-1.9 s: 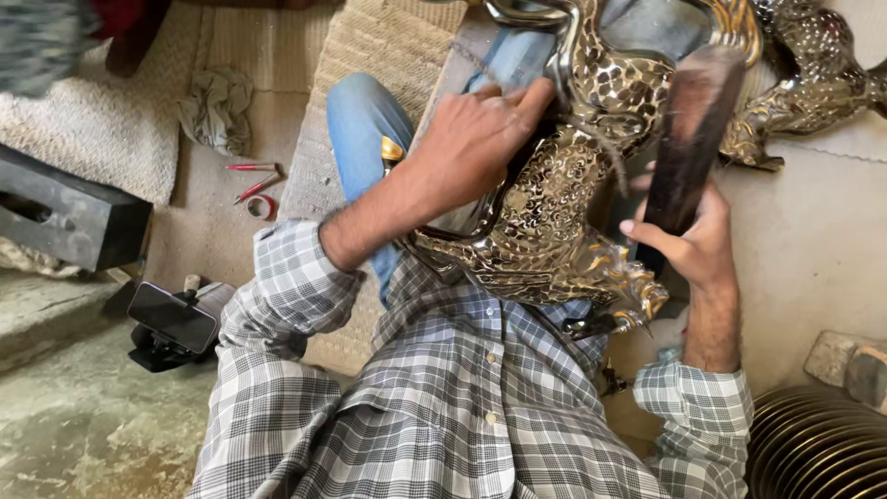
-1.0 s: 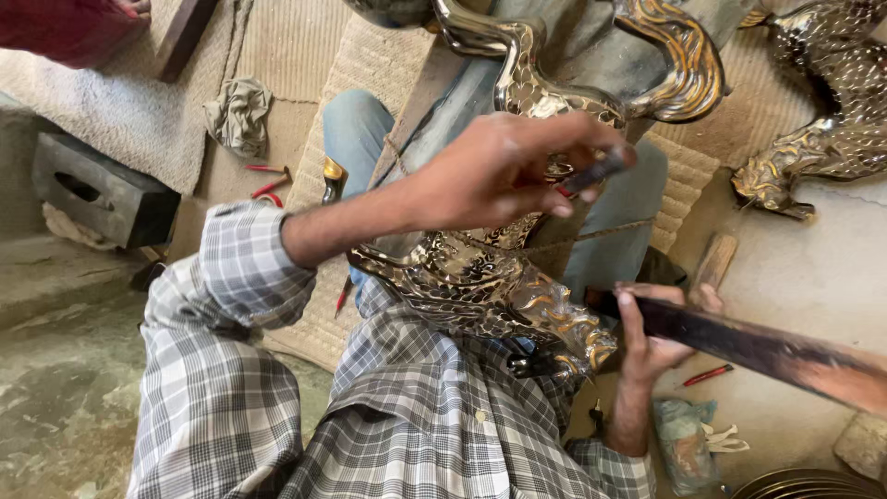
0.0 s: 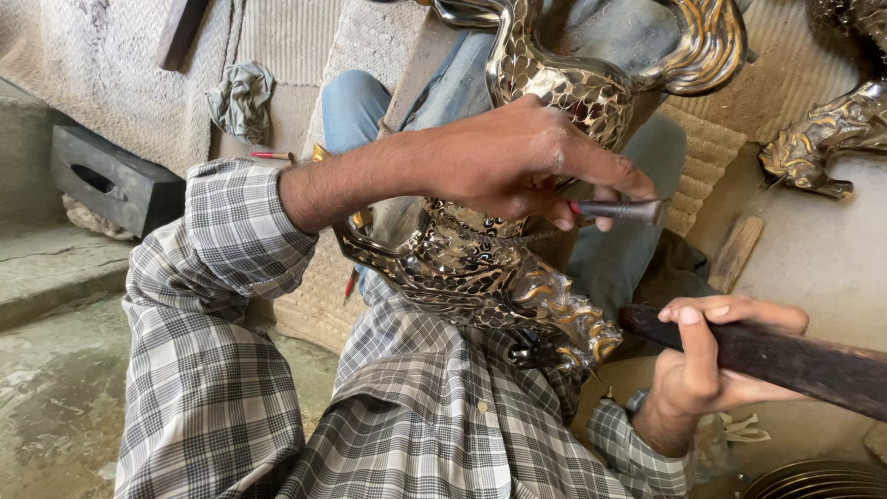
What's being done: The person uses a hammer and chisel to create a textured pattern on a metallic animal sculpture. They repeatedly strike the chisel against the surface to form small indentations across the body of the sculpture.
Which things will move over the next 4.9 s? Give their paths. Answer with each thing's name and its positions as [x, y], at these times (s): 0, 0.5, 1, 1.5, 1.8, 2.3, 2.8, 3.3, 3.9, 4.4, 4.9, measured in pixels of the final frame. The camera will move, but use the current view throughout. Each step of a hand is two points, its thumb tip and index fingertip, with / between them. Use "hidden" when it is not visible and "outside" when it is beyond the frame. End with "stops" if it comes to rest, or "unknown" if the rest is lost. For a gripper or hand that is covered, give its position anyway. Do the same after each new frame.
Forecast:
dark wooden mallet bat: [769, 355] [783, 256] [688, 228] [783, 248] [732, 249] [816, 276] [710, 220] [779, 343] [710, 221] [784, 245] [756, 249]
metal chisel with red band: [614, 211] [612, 214] [607, 214] [613, 219] [617, 221] [627, 192] [636, 188] [635, 208] [629, 214] stops
left hand: [576, 227]/[647, 194] [569, 229]/[646, 197] [569, 233]/[646, 200] [573, 234]/[657, 208] [572, 233]/[653, 205] [587, 224]/[660, 164] [597, 216]/[670, 158] [586, 222]/[669, 190] [584, 225]/[667, 197] [584, 234]/[671, 208] [585, 236]/[672, 209]
right hand: [699, 304]/[857, 343] [654, 286]/[760, 243] [668, 280]/[748, 255] [676, 282]/[786, 251] [681, 282]/[804, 259] [706, 278]/[860, 273] [664, 288]/[753, 242] [687, 305]/[836, 332] [668, 280]/[780, 255] [675, 285]/[783, 253] [685, 285]/[805, 262]

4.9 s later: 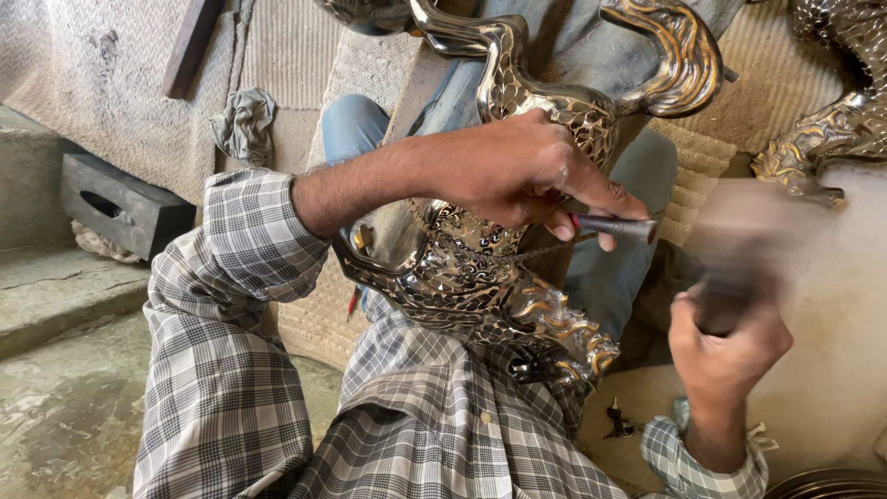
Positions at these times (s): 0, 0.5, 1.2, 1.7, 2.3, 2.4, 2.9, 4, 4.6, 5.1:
dark wooden mallet bat: [741, 252] [728, 237] [706, 224] [782, 340] [699, 226] [795, 249] [711, 232] [811, 299] [809, 297] [810, 218]
metal chisel with red band: [611, 226] [621, 205] [621, 197] [617, 204] [610, 209] [611, 210] [611, 212] [615, 187] [612, 174] [615, 184]
left hand: [568, 244]/[647, 215] [585, 220]/[652, 185] [587, 221]/[655, 170] [575, 228]/[647, 182] [570, 230]/[646, 190] [570, 229]/[645, 190] [568, 231]/[646, 198] [576, 217]/[638, 159] [574, 209]/[627, 145] [576, 218]/[644, 158]
right hand: [676, 290]/[789, 264] [681, 293]/[767, 257] [657, 292]/[732, 247] [690, 306]/[824, 319] [669, 282]/[781, 238] [670, 277]/[791, 231] [686, 285]/[769, 241] [726, 282]/outside [729, 285]/[874, 255] [694, 268]/[775, 221]

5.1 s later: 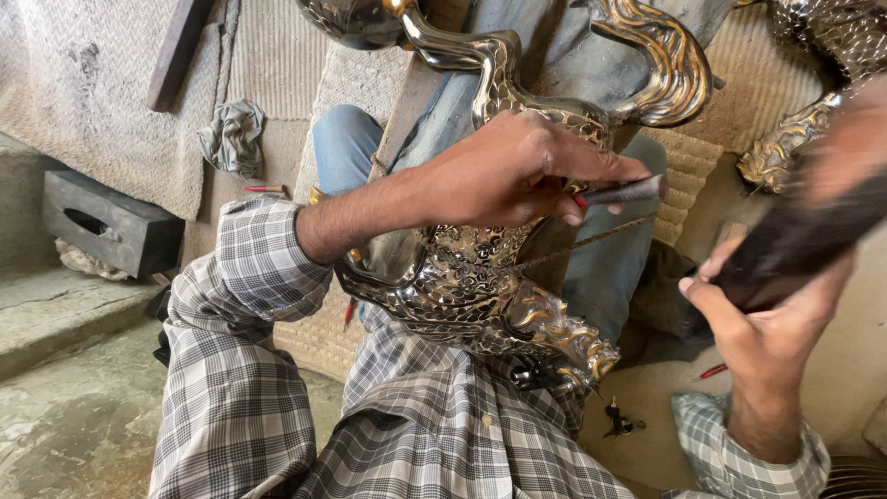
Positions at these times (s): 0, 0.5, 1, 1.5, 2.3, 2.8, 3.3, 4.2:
dark wooden mallet bat: [804, 222] [749, 264] [777, 288] [754, 255] [752, 251] [803, 280] [758, 271] [758, 238]
metal chisel with red band: [618, 193] [617, 166] [613, 213] [607, 220] [607, 226] [607, 230] [607, 232] [619, 208]
left hand: [581, 226]/[647, 168] [593, 198]/[644, 144] [573, 233]/[648, 193] [564, 238]/[639, 199] [563, 238]/[640, 209] [561, 239]/[644, 216] [556, 222]/[639, 218] [584, 232]/[654, 184]
right hand: [693, 271]/[771, 225] [650, 290]/[753, 267] [660, 307]/[764, 304] [669, 312]/[786, 315] [691, 301]/[796, 283] [691, 306]/[815, 284] [713, 315]/[797, 294] [707, 293]/[836, 269]

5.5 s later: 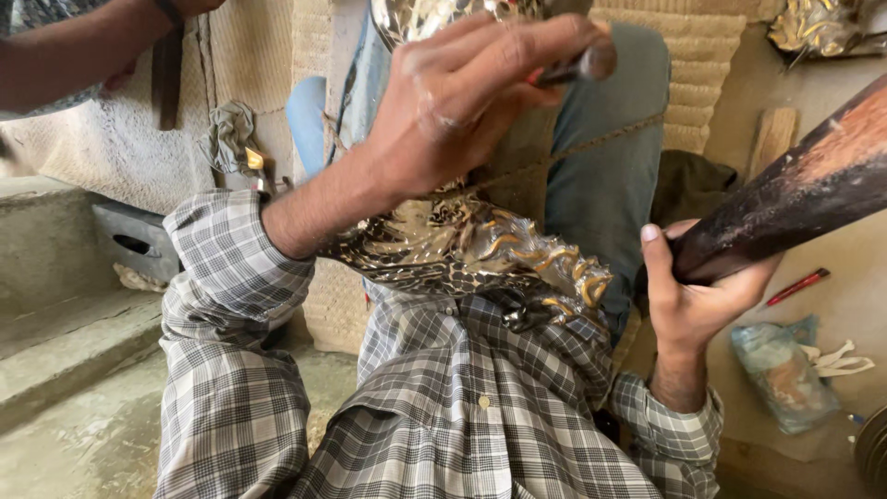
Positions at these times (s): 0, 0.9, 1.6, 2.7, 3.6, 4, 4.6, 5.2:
dark wooden mallet bat: [790, 191] [830, 203] [659, 121] [656, 93] [837, 127] [778, 102] [644, 86] [789, 84]
metal chisel with red band: [571, 69] [573, 68] hidden hidden [594, 67] [528, 56] [523, 80] [562, 57]
left hand: [540, 84]/[575, 37] [530, 82]/[578, 40] [527, 81]/[567, 47] [529, 68]/[566, 31] [531, 73]/[590, 47] [547, 77]/[549, 18] [530, 96]/[539, 62] [544, 84]/[530, 56]
right hand: [655, 237]/[746, 214] [700, 218]/[857, 196] [706, 183]/[757, 156] [749, 167]/[816, 103] [758, 174]/[830, 89] [773, 164]/[886, 104] [778, 163]/[826, 88] [801, 143]/[766, 44]

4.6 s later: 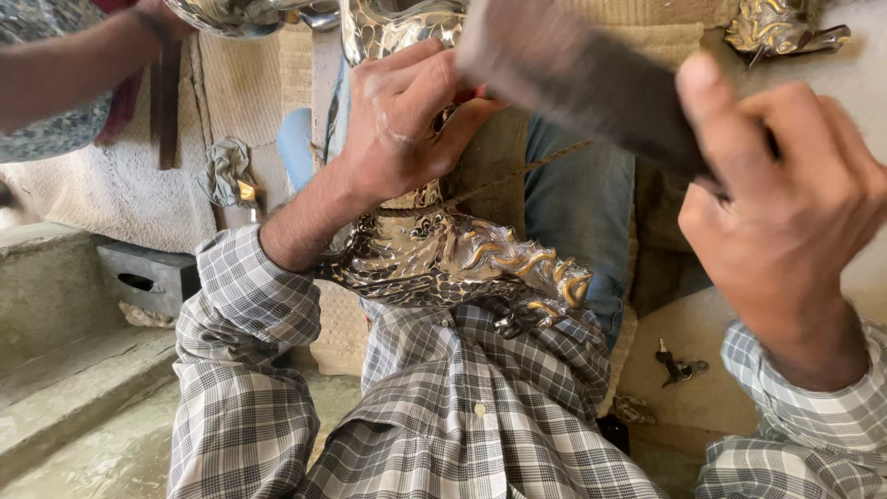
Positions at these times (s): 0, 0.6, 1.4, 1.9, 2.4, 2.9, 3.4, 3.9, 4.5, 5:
dark wooden mallet bat: [589, 86] [716, 71] [751, 55] [594, 58] [656, 35] [561, 46] [558, 46] [639, 26] [647, 24] [738, 36]
metal chisel with red band: [478, 91] [505, 67] [506, 60] [485, 81] [479, 48] [474, 83] [447, 85] [493, 53] [488, 58] [455, 18]
left hand: [489, 106]/[489, 73] [494, 93]/[472, 68] [479, 89]/[492, 44] [498, 87]/[507, 56] [487, 84]/[465, 22] [496, 99]/[480, 60] [494, 89]/[480, 55] [498, 84]/[486, 32] [498, 85]/[485, 27] [474, 65]/outside
right hand: [732, 148]/[750, 70] [744, 126]/[680, 35] [739, 120]/outside [743, 127]/outside [784, 97]/outside [753, 90]/outside [745, 80]/outside [746, 99]/outside [752, 107]/outside [715, 151]/[818, 29]

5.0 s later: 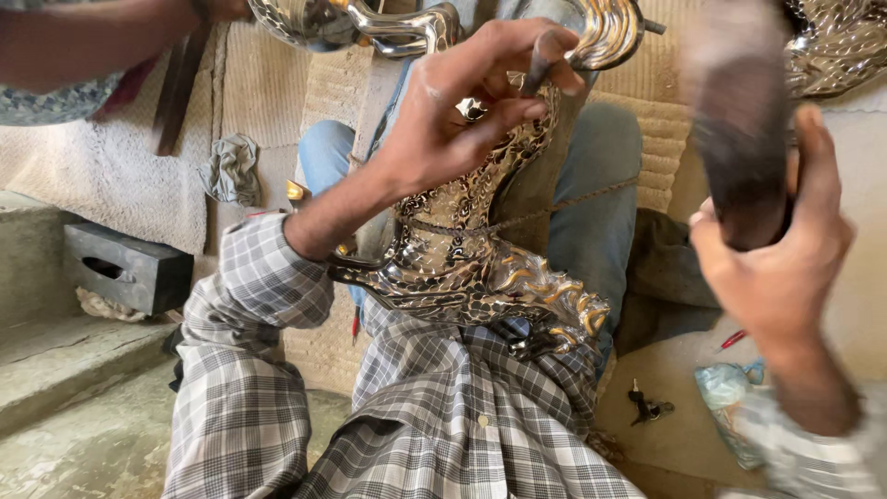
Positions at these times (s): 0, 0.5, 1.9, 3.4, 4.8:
dark wooden mallet bat: [741, 125] [764, 249] [757, 208] [777, 169] [637, 93]
metal chisel with red band: [538, 67] [611, 157] [613, 173] [549, 100] [531, 117]
left hand: [540, 107]/[565, 35] [576, 170]/[648, 135] [563, 184]/[646, 160] [553, 123]/[573, 64] [539, 149]/[556, 100]
right hand: [711, 211]/[804, 130] [647, 263]/[719, 255] [660, 246]/[811, 210] [676, 237]/[784, 192] [715, 158]/[764, 40]

